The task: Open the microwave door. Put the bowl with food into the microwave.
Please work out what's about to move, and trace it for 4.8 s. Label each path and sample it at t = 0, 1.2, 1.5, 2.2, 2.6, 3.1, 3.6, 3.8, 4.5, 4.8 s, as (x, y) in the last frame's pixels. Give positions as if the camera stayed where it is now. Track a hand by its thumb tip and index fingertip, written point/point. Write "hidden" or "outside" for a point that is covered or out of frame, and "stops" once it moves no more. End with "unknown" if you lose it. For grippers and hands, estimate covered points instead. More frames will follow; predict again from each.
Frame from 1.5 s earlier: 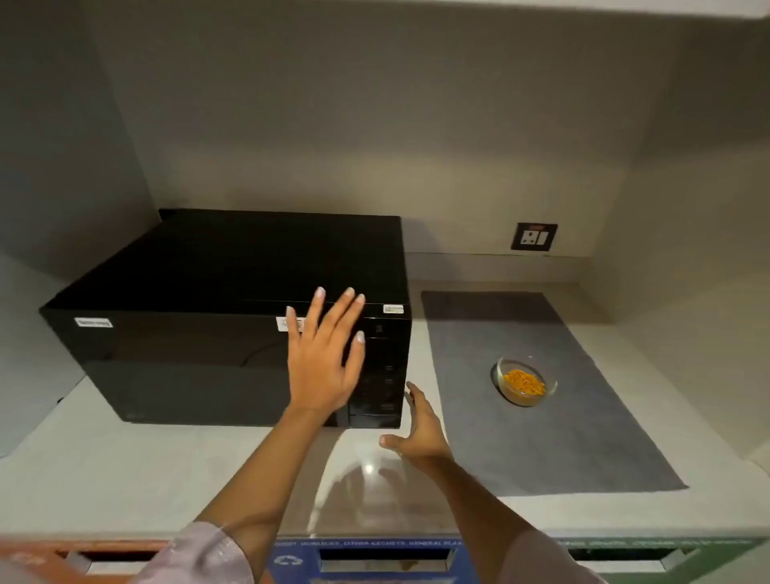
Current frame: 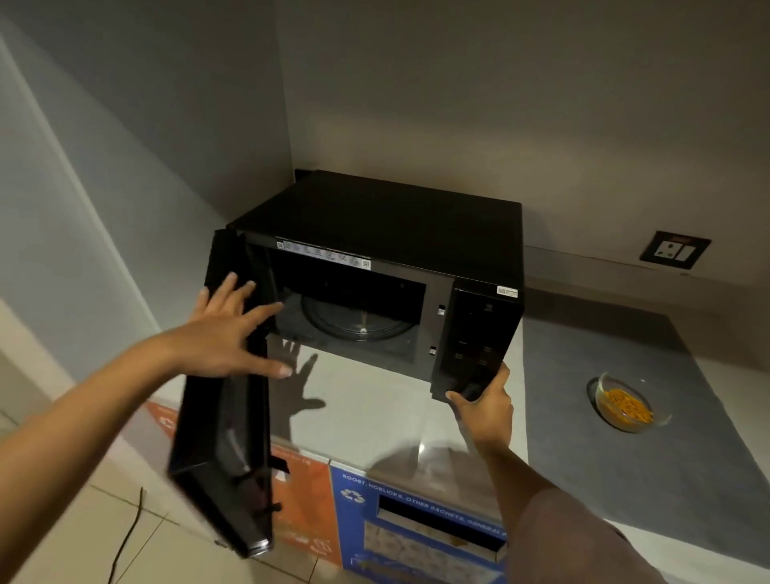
black microwave door: (226, 397) (122, 388) (163, 358) stops
glass bowl of orange food: (627, 405) (627, 405) (627, 405) (627, 405) (632, 402) (630, 404) (612, 417) (592, 431) (468, 463) (395, 415)
left hand: (293, 371)/(284, 300) (202, 337)/(171, 273) (340, 386)/(332, 325) (586, 431)/(579, 380) (638, 424)/(617, 385) (623, 397)/(605, 382) (597, 416)/(589, 408) (580, 431)/(564, 417) (452, 463)/(442, 449) (376, 416)/(362, 401)
right hand: (447, 393)/(491, 363) (448, 393)/(490, 364) (458, 390)/(493, 359) (612, 409)/(635, 395) (642, 420)/(667, 410) (641, 425)/(639, 419) (638, 434)/(638, 435) (620, 444)/(624, 456) (492, 483)/(501, 484) (419, 426)/(430, 417)

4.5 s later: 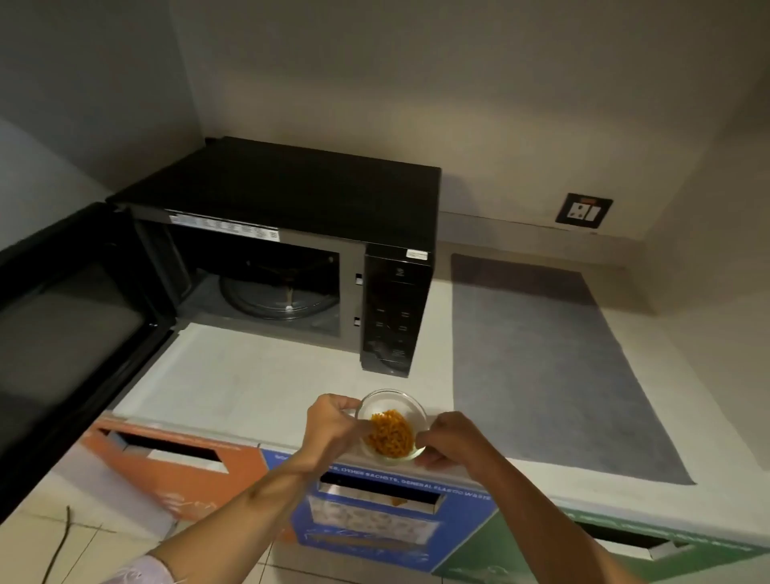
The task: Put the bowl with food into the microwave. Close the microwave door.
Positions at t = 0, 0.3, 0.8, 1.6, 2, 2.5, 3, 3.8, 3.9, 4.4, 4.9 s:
black microwave door: (60, 347) (60, 347) (60, 347) (60, 347) (60, 347) (60, 347) (60, 347) (76, 399) (102, 402) (244, 331) (253, 297)
glass bowl of orange food: (391, 426) (315, 389) (266, 301) (280, 271) (281, 268) (272, 262) (249, 261) (249, 261) (249, 261) hidden hidden
left hand: (375, 429)/(366, 417) (295, 392)/(281, 379) (247, 299)/(246, 300) (263, 244)/(253, 247) (265, 241)/(256, 245) (264, 264)/(259, 269) (166, 276)/(163, 250) (41, 288)/(38, 294) (52, 288)/(66, 290) (206, 274)/(177, 231) (252, 281)/(246, 215)
right hand: (415, 442)/(423, 442) (341, 397)/(353, 387) (293, 305)/(297, 295) (299, 263)/(300, 263) (298, 260)/(295, 266) (289, 267)/(296, 260) (181, 285)/(168, 271) (28, 309)/(6, 255) (36, 300)/(21, 245) (193, 299)/(192, 238) (271, 276)/(270, 216)

